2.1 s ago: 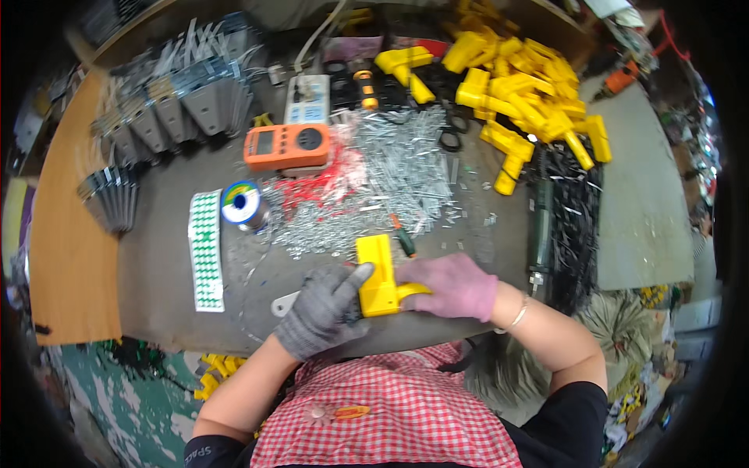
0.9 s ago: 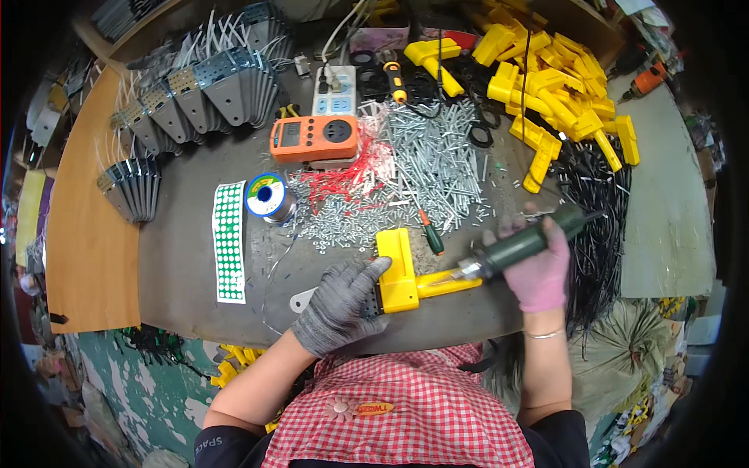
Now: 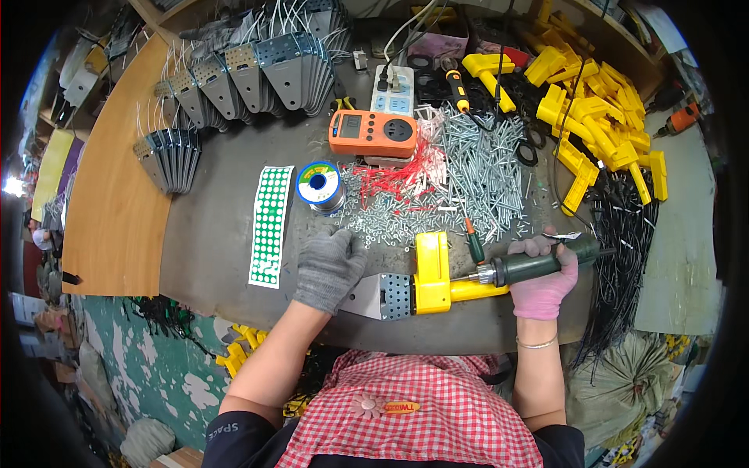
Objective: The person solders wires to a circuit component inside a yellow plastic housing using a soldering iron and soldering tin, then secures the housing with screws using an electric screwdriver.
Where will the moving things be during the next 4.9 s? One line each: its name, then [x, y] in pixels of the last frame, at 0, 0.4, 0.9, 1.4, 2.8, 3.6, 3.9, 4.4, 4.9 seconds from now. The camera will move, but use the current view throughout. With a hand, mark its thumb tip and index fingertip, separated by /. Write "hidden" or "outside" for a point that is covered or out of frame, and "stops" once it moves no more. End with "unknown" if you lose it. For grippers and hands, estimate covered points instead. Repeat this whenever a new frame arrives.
dark green electric screwdriver: [535, 262] [532, 262] [532, 264] [534, 263] [533, 265] [536, 262] [541, 263] [538, 286] [536, 289]
left hand: [362, 250]/[355, 242] [374, 268]/[374, 260] [365, 270]/[362, 259] [365, 257]/[361, 250] [399, 291]/[396, 274] [399, 300]/[407, 295] [357, 234]/[350, 226] [385, 309]/[392, 303] [392, 310]/[394, 303]
right hand: [564, 247]/[551, 229] [563, 248]/[550, 230] [562, 246]/[549, 229] [562, 246]/[551, 228] [564, 248]/[554, 234] [566, 245]/[554, 230] [575, 246]/[562, 227] [570, 274]/[560, 253] [574, 278]/[564, 259]

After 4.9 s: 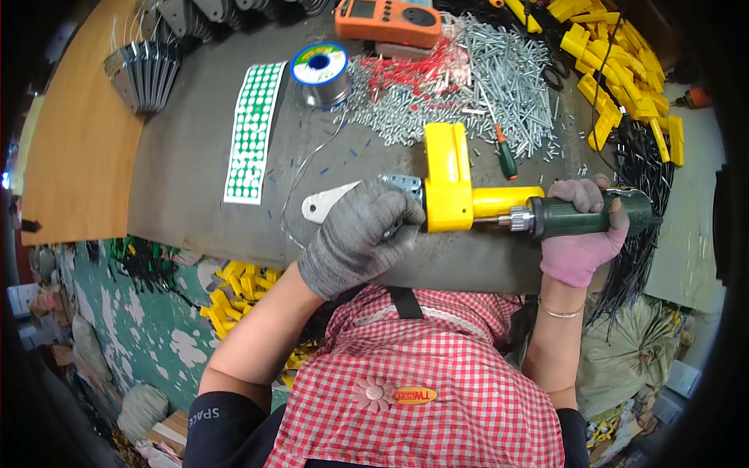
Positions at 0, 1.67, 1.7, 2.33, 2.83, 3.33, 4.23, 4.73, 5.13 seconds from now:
yellow plastic housing with metal plate: [447, 201] [446, 207] [446, 208] [447, 206] [451, 217] [433, 230] [435, 212] [443, 209] [438, 222]
dark green electric screwdriver: [577, 215] [583, 222] [585, 222] [607, 151] [590, 115] stops
black power cord: hidden hidden hidden hidden hidden hidden [623, 279] [601, 209] [597, 203]
left hand: [407, 231]/[413, 217] [407, 226]/[408, 218] [408, 226]/[409, 219] [361, 310]/[374, 286] [362, 240]/[371, 180] [391, 258]/[404, 190] [396, 242]/[409, 171] [409, 240]/[422, 171] [408, 254]/[417, 186]
right hand: [620, 205]/[608, 183] [629, 216]/[617, 192] [630, 218]/[619, 192] [601, 166]/[611, 139] [520, 227]/[525, 202] [575, 201]/[594, 181] [649, 217]/[636, 222] [571, 255]/[584, 246] [499, 231]/[500, 227]

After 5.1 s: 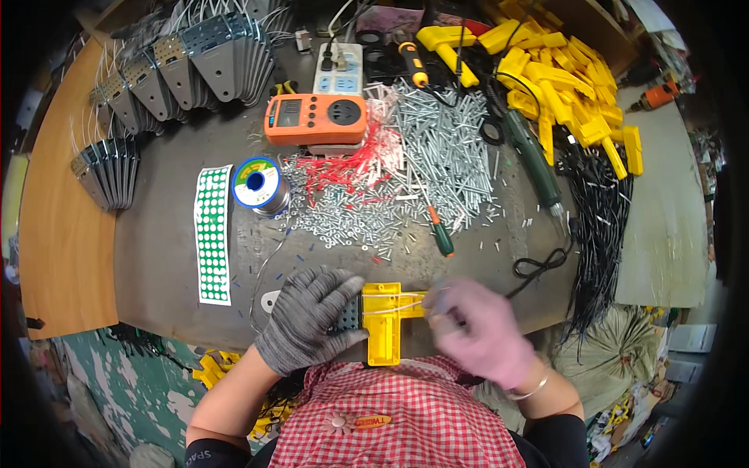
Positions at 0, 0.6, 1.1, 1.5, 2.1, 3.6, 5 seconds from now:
black power cord: [532, 271] [537, 259] [534, 250] [539, 260] [537, 254] [541, 262] [532, 248]
left hand: [361, 335]/[358, 280] [400, 238]/[402, 222] [401, 207]/[397, 192] [392, 237]/[392, 226] [395, 256]/[395, 235] [411, 209]/[399, 199] [402, 251]/[411, 230]
right hand: [435, 314]/[436, 309] [420, 265]/[425, 266] [433, 223]/[427, 234] [429, 236]/[418, 232] [417, 244]/[416, 252] [438, 231]/[432, 239] [424, 235]/[423, 244]

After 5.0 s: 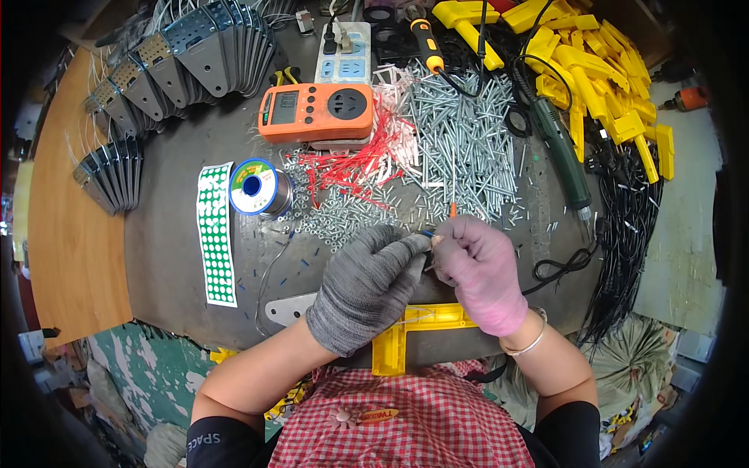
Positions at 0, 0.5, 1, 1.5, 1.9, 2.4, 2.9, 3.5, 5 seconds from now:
yellow plastic housing with metal plate: [396, 324] [396, 324] [396, 324] [396, 324] [396, 324] [396, 305] [387, 310] stops
black power cord: [554, 269] [555, 276] [555, 273] [554, 264] [554, 261] [548, 272] [543, 260] [547, 266] [549, 286]
thin red lead wire: hidden hidden hidden hidden hidden hidden hidden [431, 232] [423, 282]
left hand: [412, 261]/[422, 239] [409, 265]/[418, 247] [412, 291]/[428, 274] [411, 289]/[435, 260] [368, 332]/[383, 304] [382, 348]/[378, 333] [358, 198]/[361, 182] [409, 245]/[405, 237] [419, 322]/[422, 285]
right hand: [437, 245]/[435, 255] [443, 263]/[442, 263] [431, 285]/[430, 283] [444, 284]/[440, 273] [436, 296]/[436, 285] [409, 247]/[416, 245] [436, 240]/[432, 230] [428, 242]/[428, 239] [431, 284]/[431, 279]

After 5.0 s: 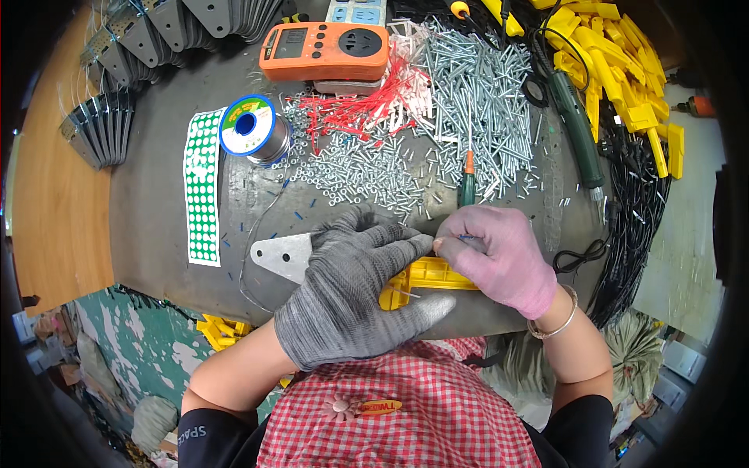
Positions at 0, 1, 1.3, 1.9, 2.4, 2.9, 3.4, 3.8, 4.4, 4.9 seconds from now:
black power cord: [572, 260] [571, 254] [571, 254] [575, 250] [573, 243] [580, 245] [582, 248] [575, 250] stops
thin red lead wire: [434, 243] [426, 246] hidden hidden hidden [361, 269] [375, 259] [392, 250] [406, 253] hidden
left hand: [427, 289]/[434, 247] [419, 260]/[412, 245] [417, 261]/[419, 245] [409, 258]/[413, 243] [403, 262]/[411, 246] [332, 290]/[321, 255] [337, 297]/[354, 278] [379, 326]/[415, 300] [391, 308]/[420, 292] [405, 305]/[417, 296]
right hand: [444, 246]/[443, 242] [440, 257]/[439, 248] [443, 266]/[436, 237] [442, 254]/[443, 250] [444, 255]/[446, 253] [449, 235]/[449, 228] [446, 231]/[441, 223] [442, 238]/[439, 230] [463, 315]/[464, 295] [447, 294]/[445, 280]

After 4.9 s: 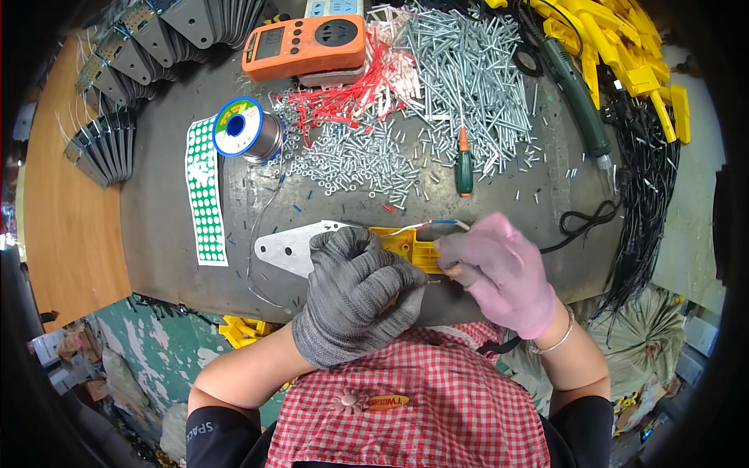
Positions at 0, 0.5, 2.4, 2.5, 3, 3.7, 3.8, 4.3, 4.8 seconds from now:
black and yellow soldering iron: hidden hidden hidden hidden [541, 102] [475, 183] [475, 184] [493, 158] [527, 159]
strand of solder wire: [255, 227] [255, 227] [266, 217] [260, 222] [296, 229] [328, 231] [329, 232] hidden hidden
left hand: [409, 290]/[418, 280] [413, 290]/[411, 274] [263, 313]/[269, 302] [264, 315]/[274, 303] [381, 331]/[389, 321] [397, 328]/[418, 314] [398, 329]/[420, 315] [132, 76]/[139, 52] [298, 152]/[294, 121]
right hand: [450, 276]/[445, 262] [451, 282]/[452, 274] outside outside [557, 81]/[534, 74] [461, 147]/[461, 173] [459, 149]/[460, 176] [476, 127]/[473, 131] [537, 128]/[521, 143]

